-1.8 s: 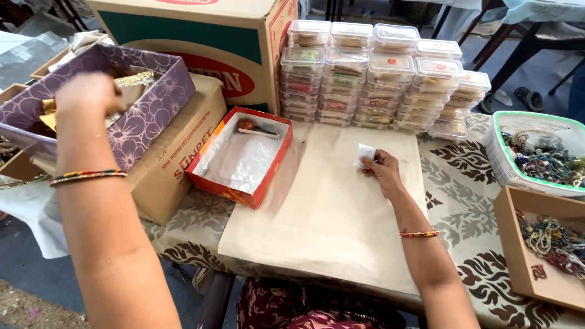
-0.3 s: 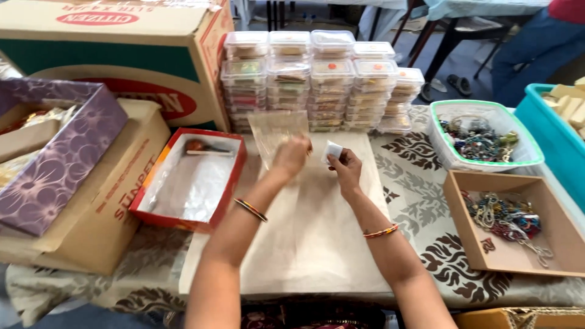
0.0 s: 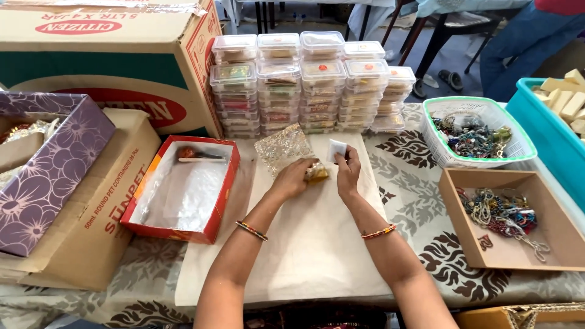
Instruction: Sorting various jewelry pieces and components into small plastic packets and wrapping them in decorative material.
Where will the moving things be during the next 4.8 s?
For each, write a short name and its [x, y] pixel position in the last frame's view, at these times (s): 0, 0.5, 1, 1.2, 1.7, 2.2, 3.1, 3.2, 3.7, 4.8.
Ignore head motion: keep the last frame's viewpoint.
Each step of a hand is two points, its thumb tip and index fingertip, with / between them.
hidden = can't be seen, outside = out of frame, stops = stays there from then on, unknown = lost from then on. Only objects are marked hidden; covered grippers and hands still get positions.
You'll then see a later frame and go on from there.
small white packet: [337, 150] [323, 162] [304, 169] hidden hidden hidden hidden hidden hidden hidden
gold patterned sheer pouch: [289, 152] [293, 154] [290, 150] [290, 155] [291, 159] [291, 159] [317, 181] [314, 181] [316, 180] [321, 176]
left hand: [306, 181]/[315, 164] [310, 188]/[309, 177] [298, 180]/[299, 159] [301, 183]/[308, 161] [308, 187]/[324, 170] [300, 183]/[300, 156] [294, 162]/[293, 152] [288, 167]/[287, 151] [289, 173]/[297, 158] [309, 189]/[307, 172]
right hand: [337, 153]/[339, 146] [324, 164]/[326, 154] [311, 182]/[309, 177] [314, 179]/[311, 175] [315, 186]/[306, 172] [297, 174]/[288, 159] [290, 184]/[293, 162] [287, 185]/[292, 165] [329, 172]/[333, 171] [340, 179]/[336, 180]

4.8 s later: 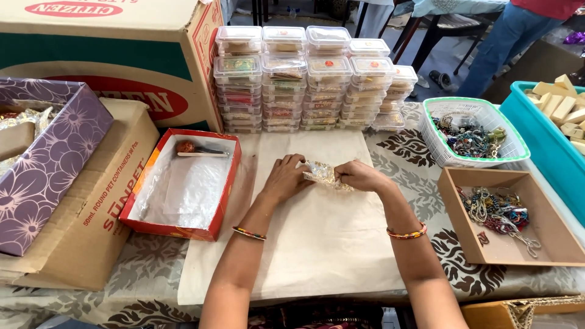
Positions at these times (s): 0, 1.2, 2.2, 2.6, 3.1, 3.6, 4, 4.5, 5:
gold patterned sheer pouch: [325, 175] [320, 167] [317, 172] [320, 173] [321, 175] [319, 171] [319, 177] [312, 171] [320, 175]
left hand: [313, 188]/[311, 171] [279, 173]/[284, 172] [290, 168]/[295, 162] [295, 168]/[292, 163] [296, 166]/[294, 157] [289, 171]/[294, 161] [296, 179]/[295, 170] [287, 173]/[293, 168] [300, 176]/[295, 168]
right hand: [344, 178]/[340, 180] [354, 168]/[350, 166] [311, 177]/[308, 172] [338, 170]/[346, 170] [331, 180]/[343, 163] [338, 171]/[340, 165] [331, 179]/[335, 178] [336, 167]/[330, 167] [338, 172]/[345, 169]

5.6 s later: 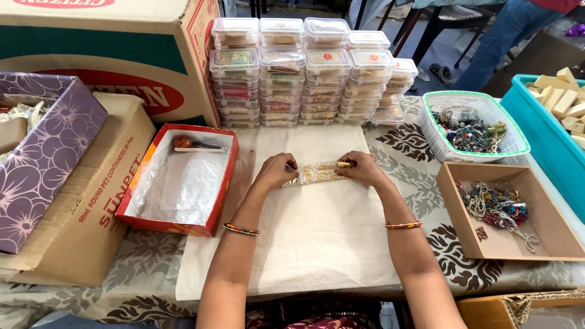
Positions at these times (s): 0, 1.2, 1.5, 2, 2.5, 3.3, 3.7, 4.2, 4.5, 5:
gold patterned sheer pouch: [318, 173] [301, 168] [301, 170] [319, 172] [326, 164] [314, 177] [310, 172] [311, 164] [294, 155] [291, 152]
left hand: [296, 175]/[293, 168] [297, 158]/[291, 152] [292, 166]/[301, 160] [302, 163]/[309, 162] [317, 175]/[316, 168] [314, 174]/[314, 167] [305, 168]/[308, 163] [309, 168]/[304, 165] [293, 156]/[288, 153] [291, 153]/[286, 148]
right hand: [337, 174]/[340, 161] [304, 187]/[300, 181] [306, 193]/[301, 186] [317, 176]/[316, 164] [333, 159]/[327, 154] [321, 179]/[315, 167] [315, 191]/[310, 166] [332, 169]/[330, 144] unknown

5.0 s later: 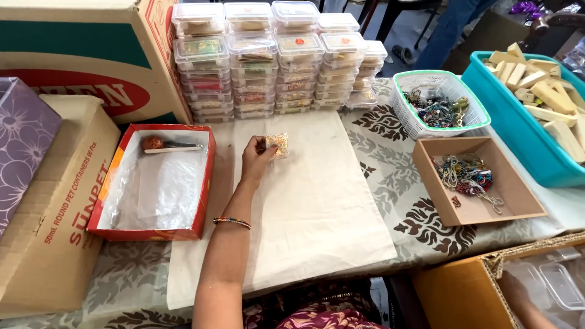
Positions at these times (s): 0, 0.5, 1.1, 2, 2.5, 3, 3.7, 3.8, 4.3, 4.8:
gold patterned sheer pouch: [276, 144] [280, 141] [279, 137] [309, 161] [317, 141] [297, 152] [301, 153] [301, 152] [303, 152] [305, 157]
small clear plastic lidded container: hidden [519, 183] [277, 146] [274, 134] [290, 140] [298, 149] [300, 153] stops
left hand: [276, 145]/[270, 141] [280, 143]/[274, 140] [271, 141]/[262, 130] [279, 138]/[248, 124] [293, 158]/[271, 134] [301, 178]/[288, 137] [294, 154]/[289, 150] [299, 158]/[290, 146] [302, 163]/[291, 141] [303, 170]/[291, 142]
right hand: [478, 293]/[488, 288] [525, 194]/[545, 186] [294, 144]/[300, 128] [314, 154]/[307, 145] [319, 139]/[314, 126] [299, 153]/[303, 141] [305, 153]/[308, 130] [305, 152]/[310, 130] [307, 155]/[315, 138] [313, 159]/[316, 144]

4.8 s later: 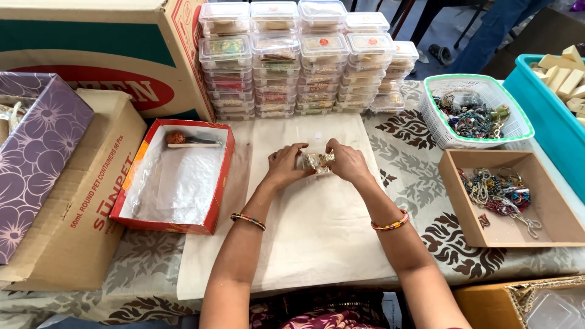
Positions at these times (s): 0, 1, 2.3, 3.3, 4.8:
small clear plastic lidded container: [315, 158] [319, 160] [314, 160] [396, 88] [396, 95]
left hand: [315, 175]/[305, 145] [314, 166]/[313, 164] [302, 155]/[302, 147] [311, 167]/[310, 155] [312, 160]/[310, 151]
right hand: [326, 164]/[331, 149] [326, 169]/[329, 126] [325, 157]/[323, 145] [404, 100]/[398, 94] [448, 87]/[442, 88]

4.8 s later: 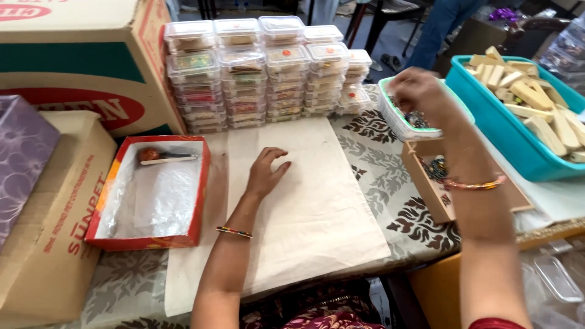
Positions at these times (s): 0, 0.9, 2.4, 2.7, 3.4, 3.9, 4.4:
small metal jewelry piece: [395, 101] [285, 160] [280, 162] [277, 162] [281, 169] [281, 171] [291, 154]
small clear plastic bag: [160, 192] [160, 192] [160, 192] [160, 192] [162, 189] [163, 187] [233, 106]
left hand: [287, 163]/[285, 155] [277, 155]/[284, 156] [281, 168]/[280, 163] [278, 161]/[279, 162] [172, 141]/[174, 140] [143, 192]/[141, 185] [222, 143]/[227, 133]
right hand: [397, 87]/[392, 89] [286, 156]/[287, 154] [285, 164]/[285, 159] [284, 161]/[284, 156] [282, 166]/[286, 164] [281, 167]/[285, 166] [290, 152]/[295, 152]

